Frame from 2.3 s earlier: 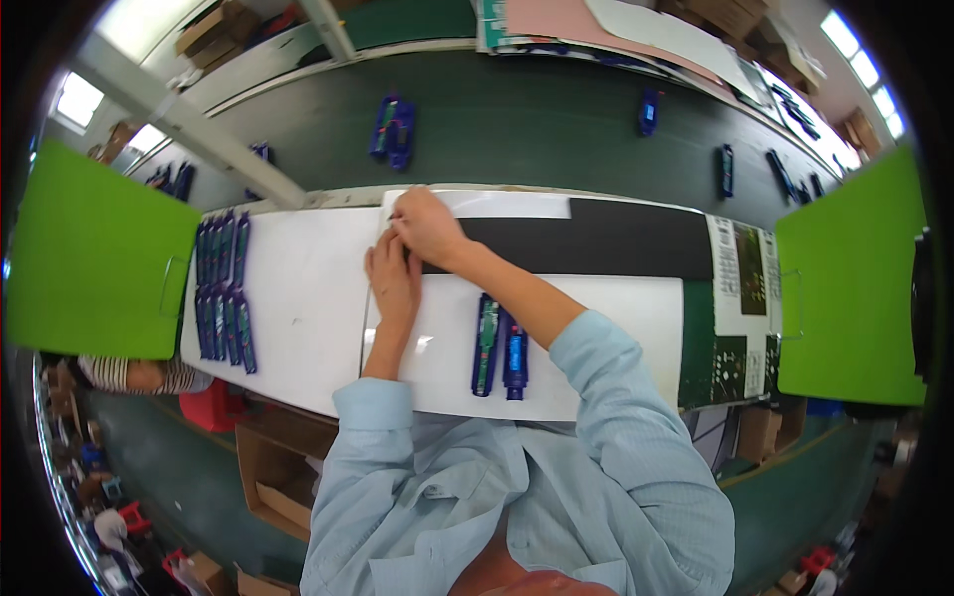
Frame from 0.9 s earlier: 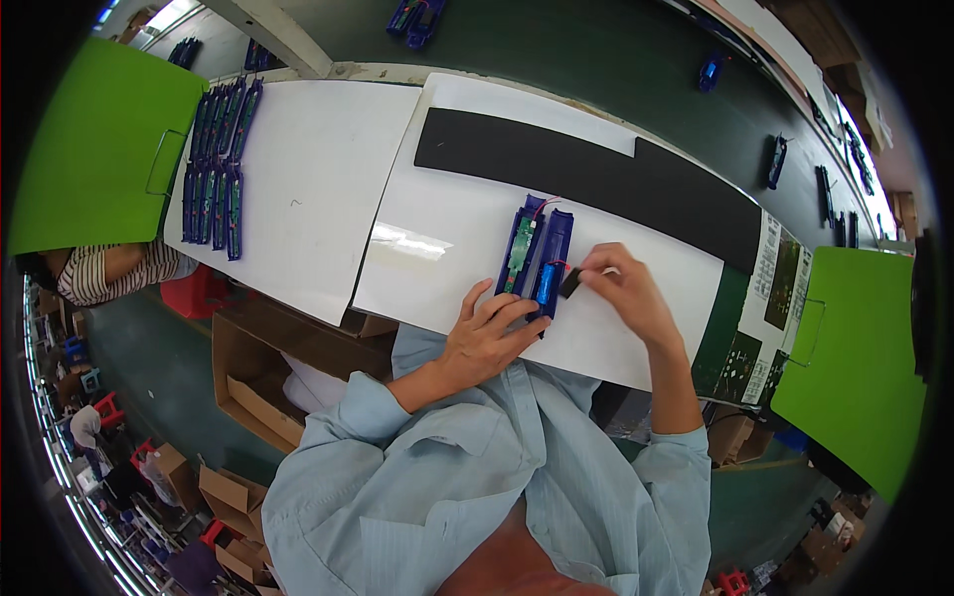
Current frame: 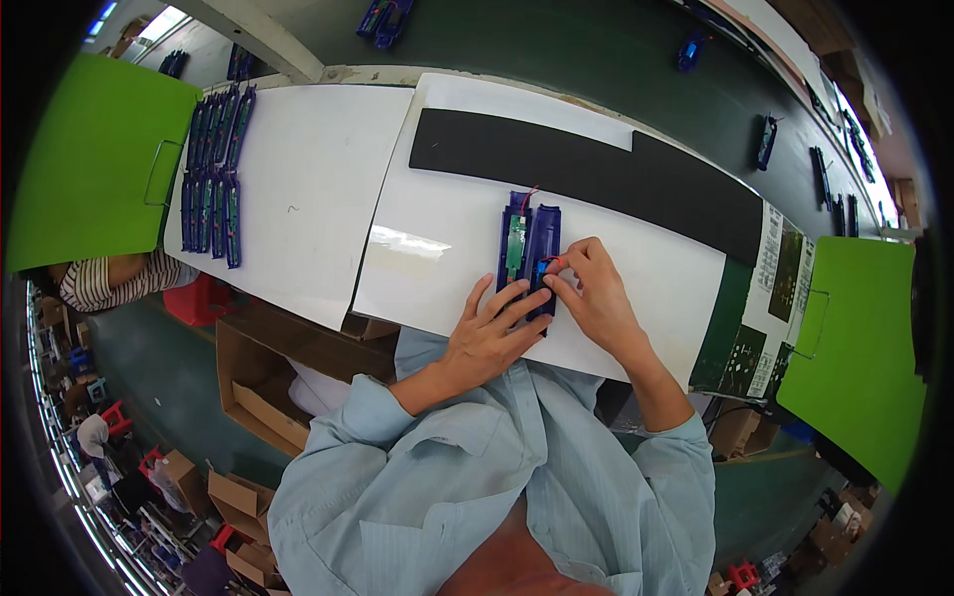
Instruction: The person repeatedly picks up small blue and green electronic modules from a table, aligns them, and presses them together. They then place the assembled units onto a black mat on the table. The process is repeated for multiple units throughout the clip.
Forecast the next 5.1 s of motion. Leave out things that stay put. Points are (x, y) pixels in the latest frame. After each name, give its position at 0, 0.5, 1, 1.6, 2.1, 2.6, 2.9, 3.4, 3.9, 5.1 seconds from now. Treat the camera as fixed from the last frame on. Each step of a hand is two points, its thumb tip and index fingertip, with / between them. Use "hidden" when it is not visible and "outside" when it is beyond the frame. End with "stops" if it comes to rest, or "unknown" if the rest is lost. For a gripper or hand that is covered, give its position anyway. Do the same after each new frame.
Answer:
blue shell half with battery: (544, 264) (541, 272) (543, 273) (536, 278) (535, 288) (533, 286) (532, 286) (529, 286) (524, 286) (548, 280)
left hand: (534, 339)/(544, 321) (518, 319)/(526, 299) (518, 269)/(518, 259) (502, 287)/(505, 276) (499, 308)/(504, 292) (511, 339)/(507, 299) stops
right hand: (548, 282)/(556, 270) (537, 262)/(536, 255) (533, 269)/(533, 262) (519, 279)/(520, 275) (521, 276)/(522, 273) (520, 275)/(521, 274) (520, 278)/(520, 275) (521, 278)/(522, 275) (520, 280)/(518, 275) (524, 307)/(529, 258)

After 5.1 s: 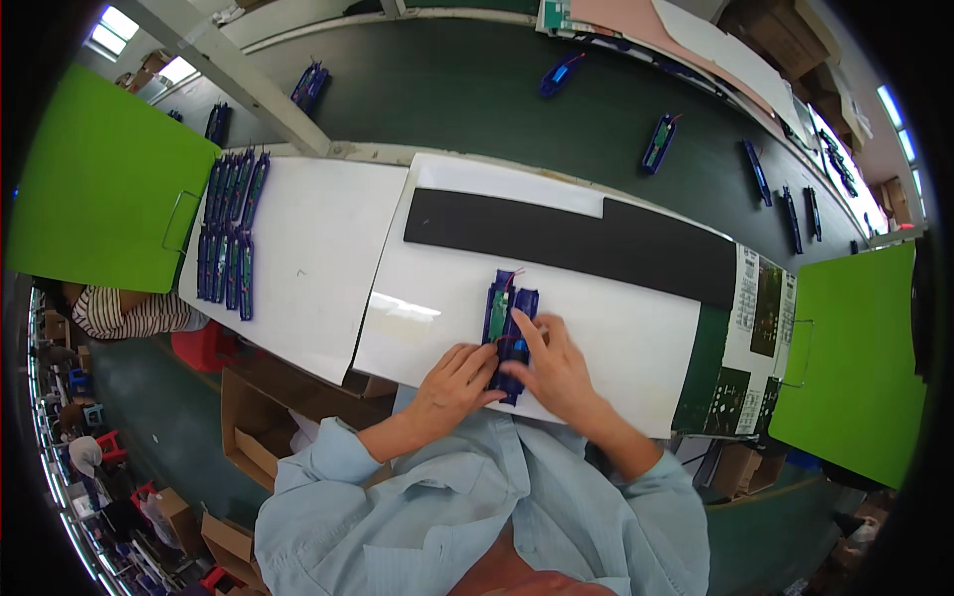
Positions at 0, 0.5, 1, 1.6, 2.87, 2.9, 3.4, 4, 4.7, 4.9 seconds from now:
blue shell half with green circuit board: (498, 317) (549, 157) (507, 99) stops
blue shell half with battery: (519, 343) (569, 183) (529, 110) stops
blue shell half with green circuit board: (657, 145) (657, 145) (657, 145) (626, 116) (511, 335) (511, 335) (511, 335) (511, 335) (511, 326) (511, 325)
blue shell half with battery: (559, 76) (559, 76) (525, 71) (589, 100) (546, 330) stops
left hand: (497, 397)/(492, 364) (537, 223)/(527, 206) (562, 216)/(572, 196) (590, 170)/(600, 152) (462, 225)/(457, 197) (457, 226)/(451, 197) (555, 239)/(559, 210) (555, 242)/(559, 211) (527, 394)/(546, 379) (528, 394)/(548, 379)
right hand: (507, 368)/(510, 324) (547, 202)/(547, 171) (516, 77)/(539, 61) (581, 123)/(586, 92) (495, 178)/(490, 174) (511, 177)/(506, 173) (581, 230)/(587, 212) (589, 228)/(592, 218) (559, 338)/(559, 331) (554, 338)/(554, 332)

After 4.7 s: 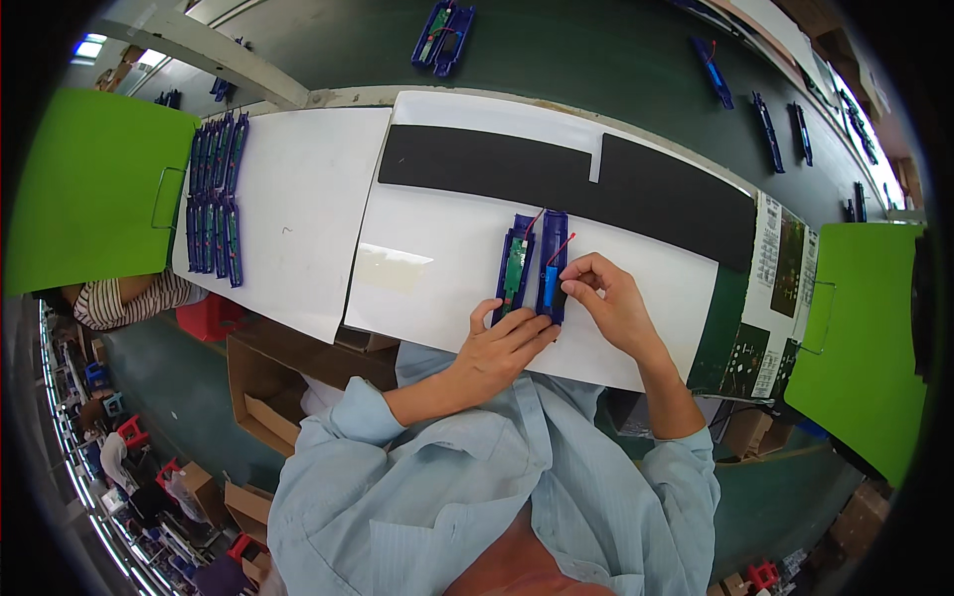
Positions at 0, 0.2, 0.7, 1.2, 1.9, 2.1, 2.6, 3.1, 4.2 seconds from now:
blue shell half with battery: (553, 268) (554, 267) (552, 268) (551, 281) (539, 292) (540, 296) (529, 305) (528, 306) (550, 287)
left hand: (531, 345)/(551, 329) (532, 345)/(553, 329) (532, 346)/(552, 330) (521, 355)/(541, 340) (531, 295)/(528, 284) (507, 305)/(507, 291) (507, 316)/(509, 303) (510, 360)/(512, 331) (501, 334)/(509, 312)
right hand: (566, 283)/(566, 276) (560, 284)/(560, 277) (557, 283)/(559, 272) (551, 264)/(550, 258) (539, 284)/(540, 277) (536, 287)/(537, 279) (517, 292)/(517, 286) (519, 299)/(523, 295) (545, 310)/(549, 260)

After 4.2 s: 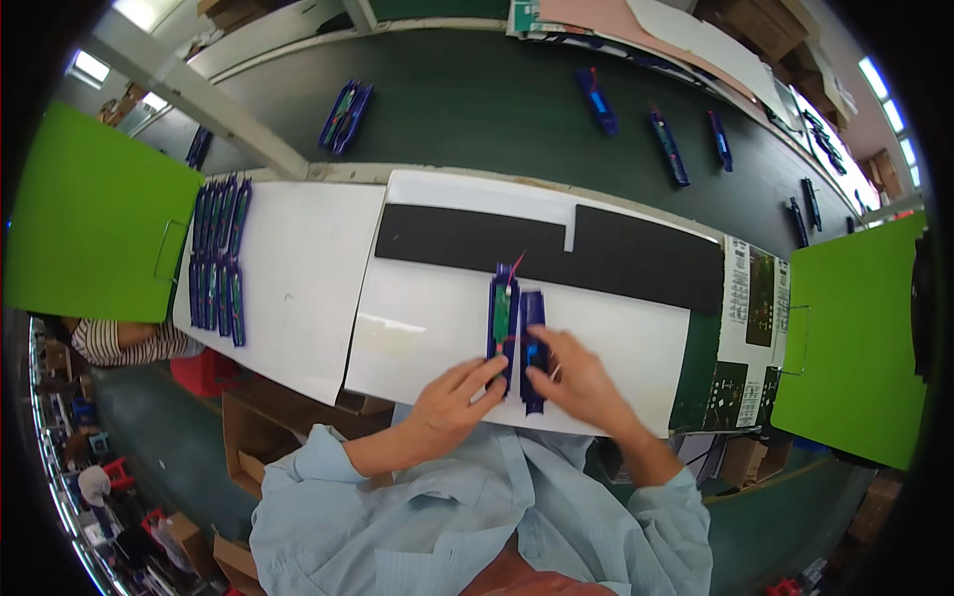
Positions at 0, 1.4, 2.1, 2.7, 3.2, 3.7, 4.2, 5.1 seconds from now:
blue shell half with green circuit board: (502, 325) (374, 121) stops
blue shell half with battery: (534, 352) (481, 116) stops
blue shell half with green circuit board: (669, 146) (510, 359) (507, 359) (507, 359) (506, 349) (511, 345) (506, 351) (504, 341)
blue shell half with battery: (598, 100) (550, 342) (532, 366) stops
small black foam pad: hidden hidden (568, 237) (559, 372) (537, 383) (535, 379) (535, 379) (537, 388)
left hand: (492, 395)/(499, 374) (509, 322)/(505, 284) (560, 271)/(554, 225) (521, 397)/(530, 377) (518, 426)/(539, 412) (514, 427)/(534, 412) (514, 358)/(520, 342) (527, 427)/(535, 396)
right hand: (531, 371)/(533, 326) (534, 373)/(566, 332) (565, 232)/(568, 223) (569, 362)/(569, 352) (542, 373)/(544, 363) (538, 354)/(534, 346) (527, 357)/(531, 351) (540, 385)/(542, 371)

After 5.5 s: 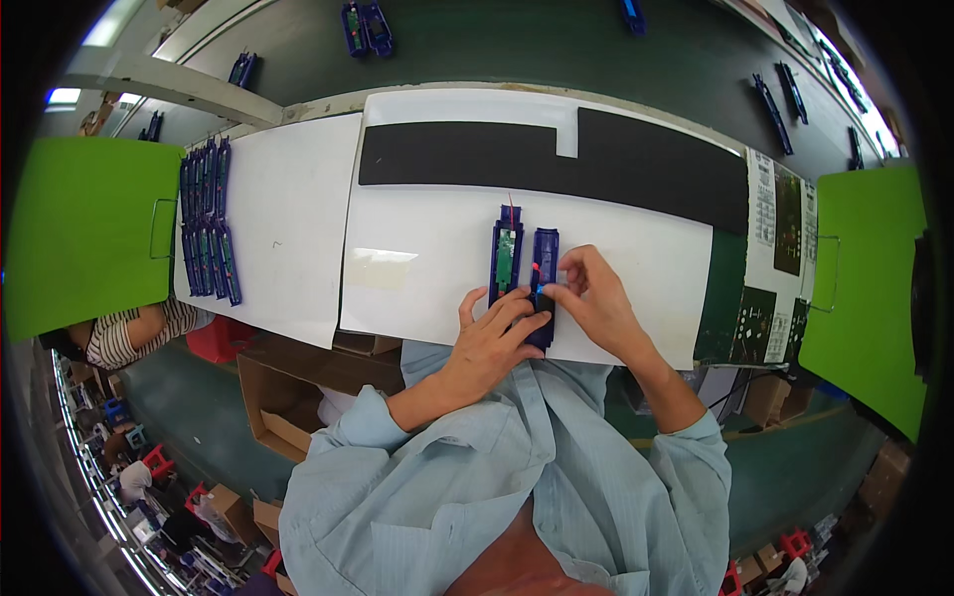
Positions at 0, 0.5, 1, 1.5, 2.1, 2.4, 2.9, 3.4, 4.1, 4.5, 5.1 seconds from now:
blue shell half with green circuit board: (505, 259) (504, 272) (504, 272) (504, 272) (498, 273) (497, 269) (500, 271) (500, 270) (499, 267) (504, 264) (476, 168)
blue shell half with battery: (543, 286) (538, 288) (544, 288) (535, 281) (527, 297) (529, 298) (533, 296) (535, 295) (532, 293) (530, 288) (525, 186)
left hand: (537, 360)/(544, 320) (519, 275)/(520, 264) (521, 269)/(517, 260) (485, 303)/(482, 284) (496, 300)/(497, 290) (507, 335)/(502, 307) (511, 346)/(510, 320) (515, 349)/(512, 323) (506, 352)/(508, 323) (502, 349)/(507, 319) (476, 260)/(473, 249)
right hand: (547, 291)/(551, 274) (532, 279)/(532, 272) (534, 266)/(533, 261) (519, 278)/(524, 275) (510, 290)/(511, 285) (511, 289)/(515, 286) (512, 283)/(514, 281) (513, 289)/(513, 286) (549, 288)/(560, 250) (523, 330)/(548, 277) (518, 220)/(527, 174)

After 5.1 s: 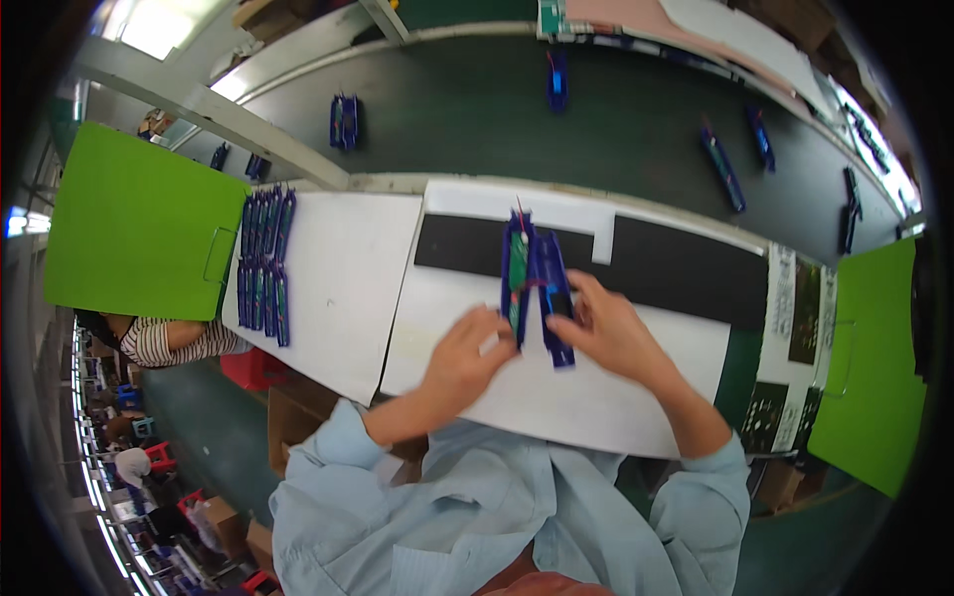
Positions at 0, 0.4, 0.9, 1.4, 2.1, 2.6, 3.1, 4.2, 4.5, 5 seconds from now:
blue shell half with green circuit board: (516, 276) (431, 111) stops
blue shell half with battery: (555, 297) (450, 117) stops
blue shell half with green circuit board: (723, 168) (723, 168) (697, 136) (516, 347) (521, 358) (521, 358) (529, 349) (525, 337) (524, 337) (525, 349)
blue shell half with battery: (556, 79) (543, 68) (678, 133) (555, 328) (556, 361) (556, 361) (565, 361) (556, 373) (550, 372) (537, 386)
small black foam pad: hidden hidden hidden hidden (590, 242) (592, 257) (556, 384) hidden hidden hidden
left hand: (509, 350)/(508, 342) (485, 171)/(487, 151) (549, 293)/(558, 267) (531, 324)/(514, 285) (575, 285)/(574, 236) (570, 285)/(566, 242) (534, 429)/(549, 414) (535, 342)/(543, 330) (532, 357)/(530, 348) (507, 384)/(510, 369)
right hand: (549, 320)/(561, 277) (517, 95)/(550, 68) (684, 159)/(701, 143) (570, 357)/(586, 334) (589, 249)/(596, 232) (598, 260)/(606, 256) (563, 375)/(569, 370) (548, 353)/(556, 350) (541, 357)/(542, 350) (522, 375)/(520, 369)

